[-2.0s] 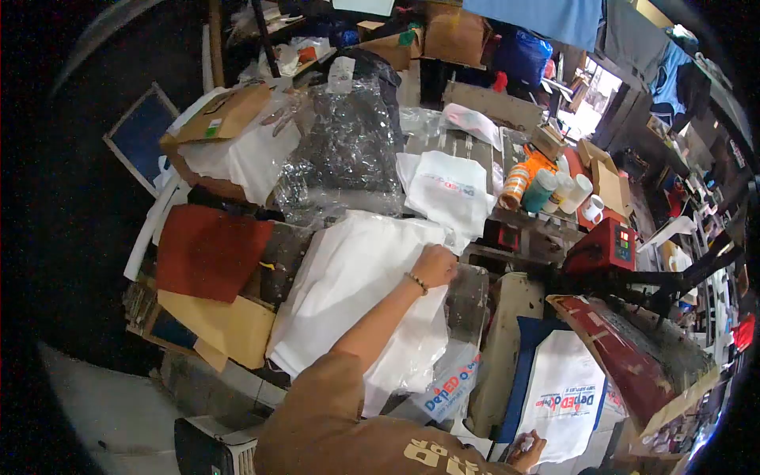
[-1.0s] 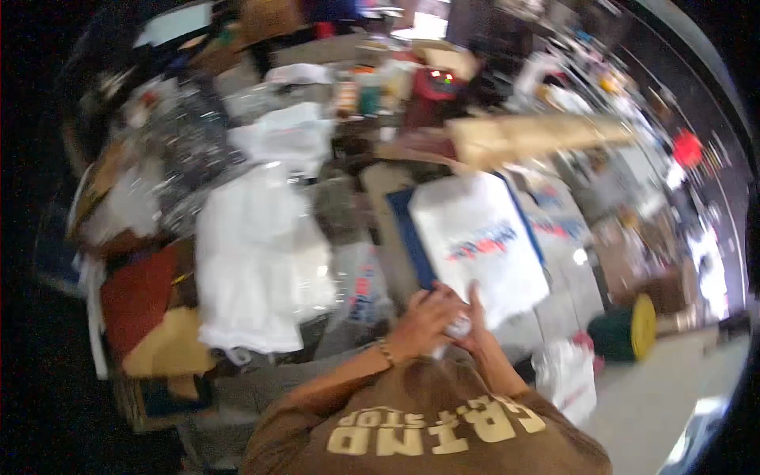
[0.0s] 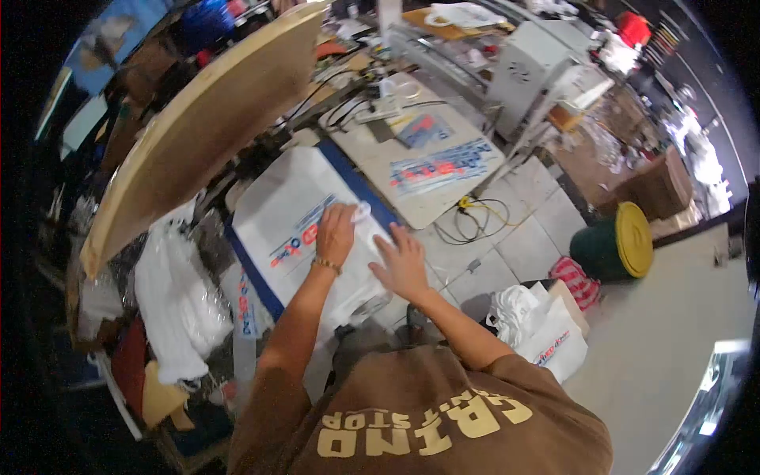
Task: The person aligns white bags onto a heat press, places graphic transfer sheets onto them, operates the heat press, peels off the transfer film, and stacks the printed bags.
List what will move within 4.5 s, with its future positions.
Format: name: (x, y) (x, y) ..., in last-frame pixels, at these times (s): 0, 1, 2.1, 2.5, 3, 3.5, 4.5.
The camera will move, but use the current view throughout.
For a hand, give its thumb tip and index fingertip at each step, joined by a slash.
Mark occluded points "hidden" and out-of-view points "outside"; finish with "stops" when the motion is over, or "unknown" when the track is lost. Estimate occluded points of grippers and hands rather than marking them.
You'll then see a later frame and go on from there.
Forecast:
crumpled white cloth: (359, 213) (339, 189) (386, 248) (387, 237) stops
left hand: (348, 217)/(355, 205) (338, 192)/(339, 190) (364, 252)/(374, 231) (326, 197)/(330, 186) (329, 203)/(329, 203) (317, 222)/(320, 218) (341, 217)/(350, 211)
right hand: (371, 264)/(376, 236) (374, 265)/(372, 235) (386, 244)/(390, 232) (373, 249)/(377, 228) (378, 245)/(379, 231) stops

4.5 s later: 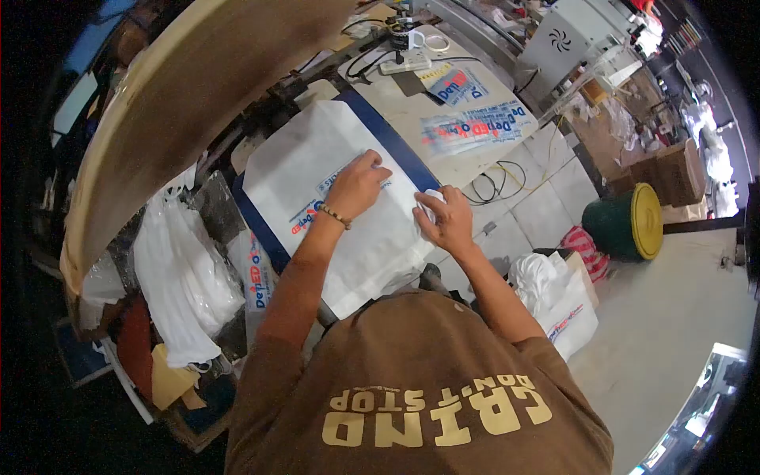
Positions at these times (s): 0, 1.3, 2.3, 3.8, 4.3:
clear logo transfer film: (338, 196) (337, 190) (327, 187) (322, 204) (322, 203)
left hand: (376, 178)/(386, 171) (316, 178)/(321, 178) (302, 162)/(306, 155) (334, 232)/(335, 230) (345, 237)/(347, 234)

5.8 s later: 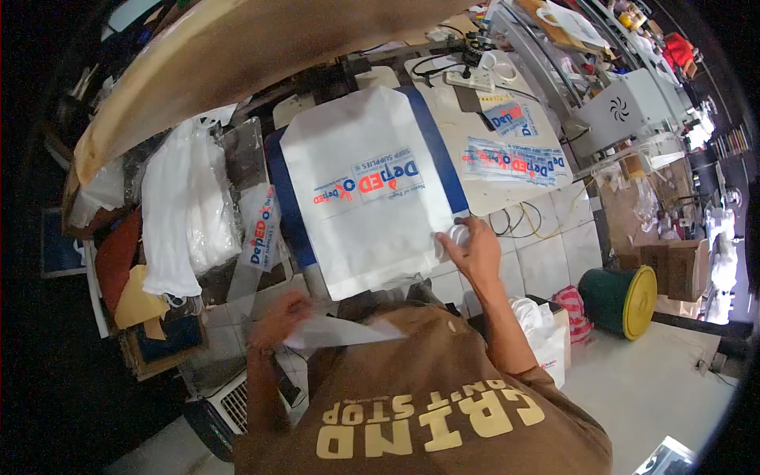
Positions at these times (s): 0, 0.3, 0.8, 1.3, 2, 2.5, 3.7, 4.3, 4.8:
white printed bag: (366, 190) (364, 194) (420, 236) (545, 393) (554, 358) stops
crumpled white cloth: (457, 234) (448, 245) (466, 330) (484, 415) (490, 368) (477, 287) (371, 233) (237, 264) (239, 303)
white bag: (176, 208) (176, 208) (176, 208) (176, 208) (176, 208) (176, 208) (153, 235) (86, 258) (136, 377)
left hand: (310, 308)/(309, 302) (277, 322)/(264, 315) (372, 300)/(384, 292) (533, 370)/(545, 359) (406, 317)/(403, 304) (348, 307)/(347, 297) (184, 246)/(187, 248) (70, 280)/(67, 273) (117, 425)/(102, 416)
right hand: (442, 235)/(461, 219) (438, 249)/(457, 234) (455, 334)/(474, 305) (499, 410)/(517, 412) (498, 359)/(498, 361) (460, 278)/(469, 284) (355, 224)/(373, 227) (223, 273)/(223, 263) (200, 295)/(205, 293)

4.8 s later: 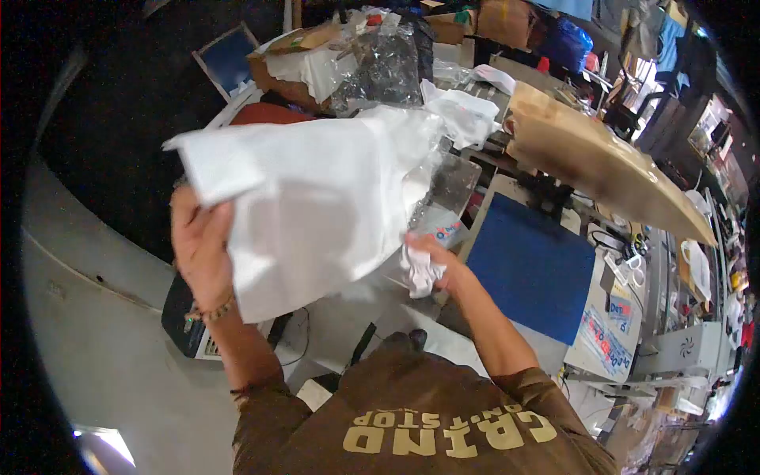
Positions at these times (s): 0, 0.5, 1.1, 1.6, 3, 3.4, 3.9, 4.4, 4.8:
crumpled white cloth: (420, 271) (508, 394) (510, 385) (515, 376) (586, 334) (610, 345) (534, 315) (539, 319) (544, 320)
white bag: (303, 214) (433, 332) (536, 299) (539, 287) stops
clear logo transfer film: (604, 343) (604, 343) (604, 343) (604, 343) (603, 344) (600, 333) (545, 274) (542, 280) (544, 281)
left hand: (225, 205)/(214, 178) (378, 315)/(374, 298) (507, 265)/(502, 250) (536, 300)/(545, 268) (504, 297)/(511, 281) (510, 300)/(515, 281) (511, 267)/(518, 247) (513, 275)/(521, 256) (515, 274)/(518, 256)
right hand: (405, 235)/(393, 237) (525, 370)/(505, 357) (529, 362)/(521, 361) (532, 355)/(523, 357) (584, 326)/(593, 332) (609, 335)/(615, 337) (526, 312)/(540, 300) (534, 318)/(551, 300) (537, 318)/(552, 301)

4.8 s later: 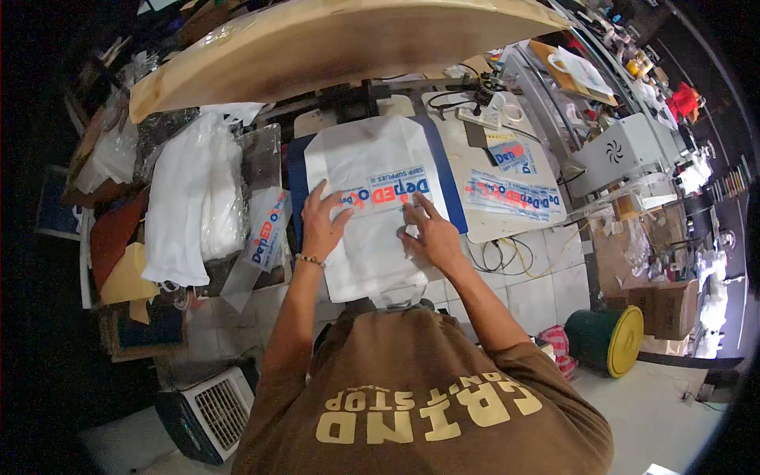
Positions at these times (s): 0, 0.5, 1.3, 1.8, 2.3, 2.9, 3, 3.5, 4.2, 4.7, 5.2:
crumpled white cloth: (412, 230) (420, 287) (593, 280) (416, 301) (414, 306) (388, 300) (389, 301) (391, 310) (261, 298) (270, 239) (268, 246)
heat press upper platen with handle: (344, 50) (350, 41) (405, 216) (368, 209) stops
translucent logo transfer strip: (259, 246) (259, 246) (259, 246) (259, 246) (259, 246) (260, 246) (269, 239) (268, 230) stops
right hand: (403, 234)/(408, 206) (412, 289)/(416, 278) (607, 293)/(601, 269) (389, 293)/(400, 287) (380, 329)/(391, 294) (357, 300)/(366, 292) (359, 296)/(365, 289) (344, 303)/(361, 296) (265, 280)/(262, 252) (353, 303)/(366, 299) outside/(193, 473)

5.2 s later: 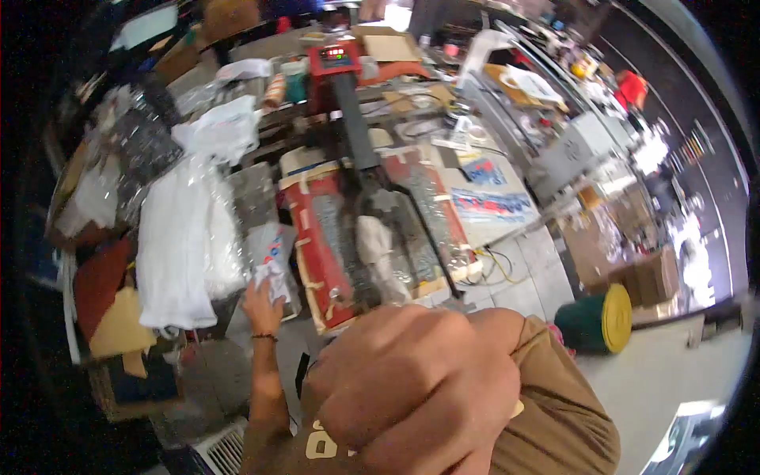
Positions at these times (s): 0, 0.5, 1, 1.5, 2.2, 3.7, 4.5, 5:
crumpled white cloth: (272, 280) (258, 286) (260, 293) stops
heat press upper platen with handle: (374, 237) (374, 237) (374, 237) (374, 237) (368, 227) (366, 100) (337, 113) (337, 113)
left hand: (278, 295)/(264, 276) (253, 306)/(249, 296) (274, 321)/(271, 317) (291, 312)/(290, 309) (387, 191)/(357, 185) (343, 349)/(334, 342) (242, 375)/(248, 383) (222, 369)/(230, 377)
right hand: outside/(367, 452) (308, 304)/(333, 303) (378, 272)/(402, 286) (381, 279)/(400, 286) (398, 348)/(426, 318) unknown

